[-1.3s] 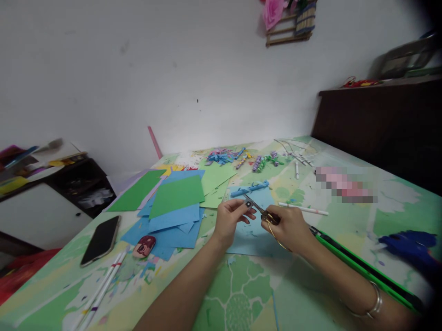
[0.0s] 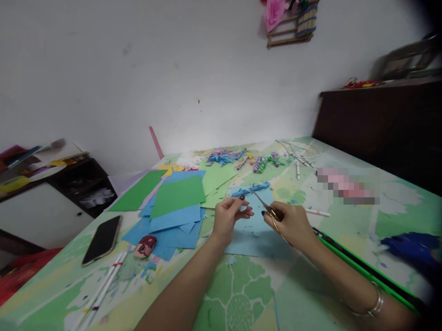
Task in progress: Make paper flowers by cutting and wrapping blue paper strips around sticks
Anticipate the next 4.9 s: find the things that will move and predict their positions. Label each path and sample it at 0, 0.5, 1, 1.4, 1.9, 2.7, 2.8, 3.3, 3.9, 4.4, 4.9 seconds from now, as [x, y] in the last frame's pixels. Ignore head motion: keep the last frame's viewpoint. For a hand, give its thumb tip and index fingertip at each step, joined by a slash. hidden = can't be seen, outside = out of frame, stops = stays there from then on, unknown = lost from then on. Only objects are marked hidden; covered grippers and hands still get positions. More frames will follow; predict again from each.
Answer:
small blue paper piece: [245, 198] [249, 206] [250, 208] [251, 208] [250, 206] [246, 202] stops
left hand: [245, 198]/[248, 203] [255, 207]/[247, 198] [255, 209]/[245, 195] [255, 210]/[246, 195] [254, 207]/[245, 195] [249, 202]/[242, 199] [248, 201]/[243, 200] [249, 203]/[246, 197] [248, 203]/[243, 196] [245, 201]/[238, 193] [248, 205]/[240, 193]

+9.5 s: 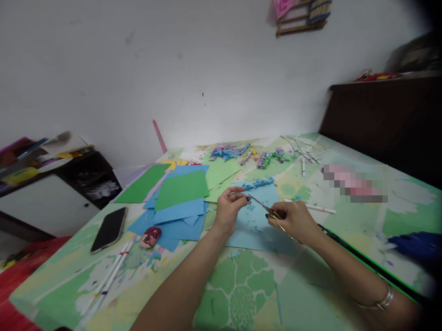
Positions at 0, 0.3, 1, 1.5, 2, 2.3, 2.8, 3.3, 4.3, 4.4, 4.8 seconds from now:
small blue paper piece: [250, 198] [249, 197] [250, 198] [258, 206] [259, 207] [260, 208] [260, 208] [265, 209] [262, 206] stops
left hand: [250, 200]/[243, 190] [250, 199]/[243, 190] [249, 198]/[243, 191] [261, 206]/[255, 201] [262, 208]/[256, 203] [263, 209]/[256, 204] [262, 211]/[257, 205] [267, 210]/[261, 207] [260, 207]/[253, 196] [260, 207]/[252, 196] [257, 204]/[250, 197]
right hand: [272, 217]/[280, 224] [272, 217]/[279, 225] [277, 214]/[277, 215] [265, 211]/[260, 206] [266, 212]/[260, 207] [266, 211]/[260, 208] [266, 212]/[261, 210] [270, 211]/[261, 210] [267, 207]/[261, 207] unknown

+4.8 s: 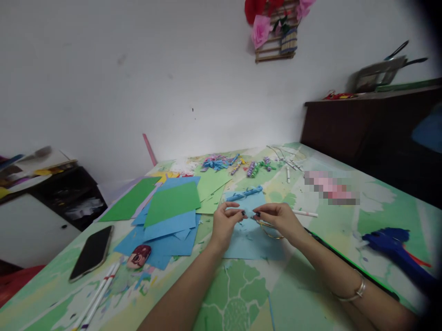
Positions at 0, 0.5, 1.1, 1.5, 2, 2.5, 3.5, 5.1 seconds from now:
blue paper-wrapped flower stick: [244, 193] [244, 193] [244, 193] [244, 193] [244, 193] [240, 201] [251, 205] [256, 200]
dark blue hot glue gun: [396, 249] [396, 249] [396, 249] [396, 249] [396, 249] [396, 249] [396, 249] [405, 246]
left hand: [246, 212]/[239, 206] [228, 212]/[226, 208] [248, 215]/[242, 210] [247, 219]/[243, 209] [231, 205]/[227, 202] [225, 202]/[224, 200] [248, 210]/[244, 209] [250, 212]/[248, 213]
right hand: [257, 214]/[254, 212] [261, 212]/[257, 210] [254, 219]/[253, 221] [254, 222]/[252, 224] [257, 198]/[253, 198] [243, 186]/[243, 187] [256, 203]/[251, 200] [404, 263]/[374, 262]

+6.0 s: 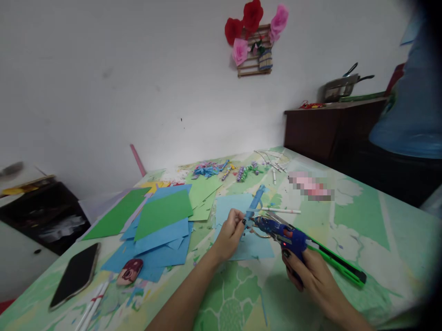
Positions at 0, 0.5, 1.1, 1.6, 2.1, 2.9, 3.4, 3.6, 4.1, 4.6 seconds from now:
dark blue hot glue gun: [287, 239] [288, 239] [290, 241] [314, 246] [331, 243] [357, 239] stops
right hand: [284, 252]/[294, 278] [285, 253]/[295, 279] [285, 254]/[295, 281] [308, 258]/[303, 259] unknown

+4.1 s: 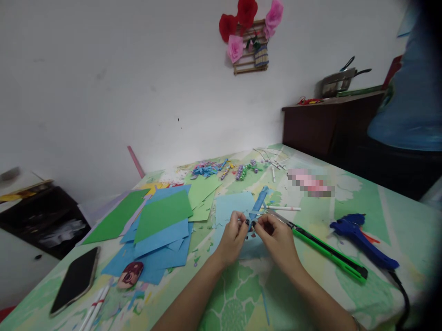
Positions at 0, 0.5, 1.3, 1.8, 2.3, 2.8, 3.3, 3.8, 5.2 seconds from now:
gold-handled scissors: [256, 223] [256, 223] [256, 223] [256, 223] [256, 223] [256, 223] [254, 221] [281, 231] [282, 234]
blue paper-wrapped flower stick: [256, 209] [255, 209] [243, 207] [229, 204] [230, 185] [224, 191] stops
light blue paper sheet: [235, 206] [235, 206] [235, 206] [235, 206] [235, 206] [235, 206] [238, 225] [239, 231] [237, 223]
left hand: [249, 221]/[246, 224] [249, 222]/[246, 224] [245, 216]/[242, 217] [233, 210]/[232, 209] [227, 193]/[224, 191] [213, 195]/[214, 193] [244, 238]/[231, 214] [210, 233]/[216, 229] [250, 293]/[253, 295]
right hand: [256, 224]/[258, 229] [256, 224]/[258, 229] [273, 220]/[272, 224] [277, 219]/[274, 226] [272, 227]/[266, 231] [270, 226]/[267, 228] [264, 230]/[260, 222] [286, 245]/[290, 238] [256, 210]/[259, 215]

